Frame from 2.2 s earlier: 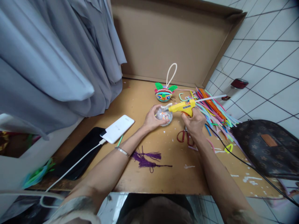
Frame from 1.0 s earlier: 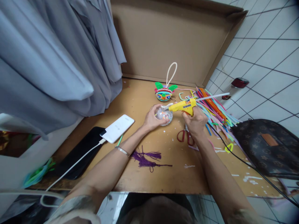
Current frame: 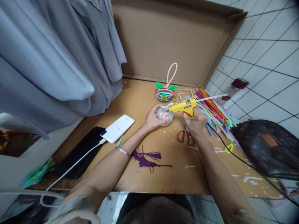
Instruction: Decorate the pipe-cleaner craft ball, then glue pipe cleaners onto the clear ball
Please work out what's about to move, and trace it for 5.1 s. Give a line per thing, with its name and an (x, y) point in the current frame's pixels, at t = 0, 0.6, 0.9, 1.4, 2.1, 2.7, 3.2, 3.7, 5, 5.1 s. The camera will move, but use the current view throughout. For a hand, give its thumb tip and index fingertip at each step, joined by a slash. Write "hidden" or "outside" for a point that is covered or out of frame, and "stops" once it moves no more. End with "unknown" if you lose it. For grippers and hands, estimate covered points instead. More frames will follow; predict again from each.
yellow hot glue gun: (186, 106) (187, 107) (189, 105) (186, 107) (186, 106) (186, 106) (187, 106) (187, 106) (189, 117) (193, 121)
right hand: (185, 112)/(188, 115) (185, 113)/(188, 114) (186, 112)/(190, 114) (184, 113)/(188, 115) (185, 112)/(188, 115) (186, 112)/(189, 115) (186, 112)/(189, 115) (186, 112)/(189, 115) (188, 115)/(193, 114) (185, 112)/(187, 108)

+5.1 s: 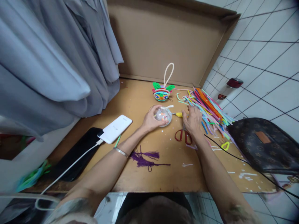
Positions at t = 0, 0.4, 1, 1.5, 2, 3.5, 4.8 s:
pale pink pipe cleaner: (169, 107) (169, 114) (171, 117) (173, 115) (179, 112) (173, 116) (173, 115)
right hand: (182, 111)/(184, 107) (170, 115)/(166, 112) (170, 116)/(167, 117) (170, 115)/(169, 115) (172, 112)/(170, 113) (170, 115)/(168, 116) (171, 115)/(170, 117)

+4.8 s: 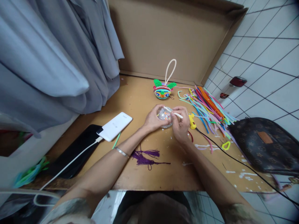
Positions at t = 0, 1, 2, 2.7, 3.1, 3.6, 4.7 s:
pale pink pipe cleaner: (175, 113) (174, 114) (171, 116) stops
right hand: (172, 113)/(171, 115) (172, 114)/(170, 115) (168, 115)/(167, 117) stops

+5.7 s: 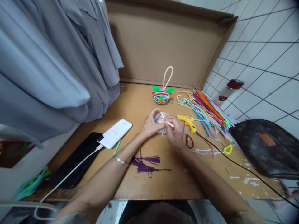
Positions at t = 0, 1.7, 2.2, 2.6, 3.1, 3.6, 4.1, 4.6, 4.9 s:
pale pink pipe cleaner: (168, 123) (169, 123) (169, 123) (171, 121) (166, 119) (152, 103) (153, 103) (158, 105) (159, 105)
left hand: (166, 124)/(161, 112) (166, 137)/(163, 115) (166, 133)/(163, 115) (167, 130)/(163, 115) (166, 129)/(163, 114) (162, 119)/(155, 109) (161, 116)/(155, 112) (163, 118)/(158, 113) (164, 121)/(158, 112)
right hand: (166, 122)/(163, 124) (166, 123)/(164, 124) (165, 122)/(164, 124) (167, 120)/(165, 121) (167, 121)/(165, 118) (157, 129)/(164, 109) (158, 131)/(163, 110) (157, 134)/(160, 111) (158, 131)/(160, 113)

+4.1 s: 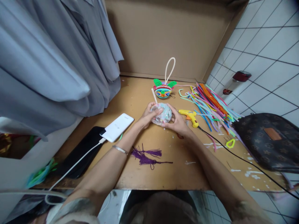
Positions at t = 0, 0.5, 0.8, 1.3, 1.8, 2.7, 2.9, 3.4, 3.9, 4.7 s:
clear plastic ball: (162, 114) (162, 116) (163, 117) stops
pale pink pipe cleaner: (154, 96) (160, 98) (160, 99) (161, 101) (164, 103) (171, 112) (172, 111) (171, 111) (171, 111) (171, 107)
left hand: (163, 110)/(157, 106) (165, 112)/(160, 107) (166, 115)/(160, 107) (167, 117)/(160, 107) (168, 120)/(161, 107) (170, 128)/(167, 111) (170, 128)/(167, 111) (169, 128)/(167, 111) (170, 127)/(166, 110) (169, 124)/(165, 109)
right hand: (160, 125)/(164, 104) (159, 128)/(162, 105) (160, 125)/(162, 107) (160, 127)/(161, 108) (159, 129)/(162, 109) (168, 118)/(170, 111) (168, 118)/(170, 111) (168, 118)/(170, 111) (167, 118)/(170, 110) (167, 114)/(169, 109)

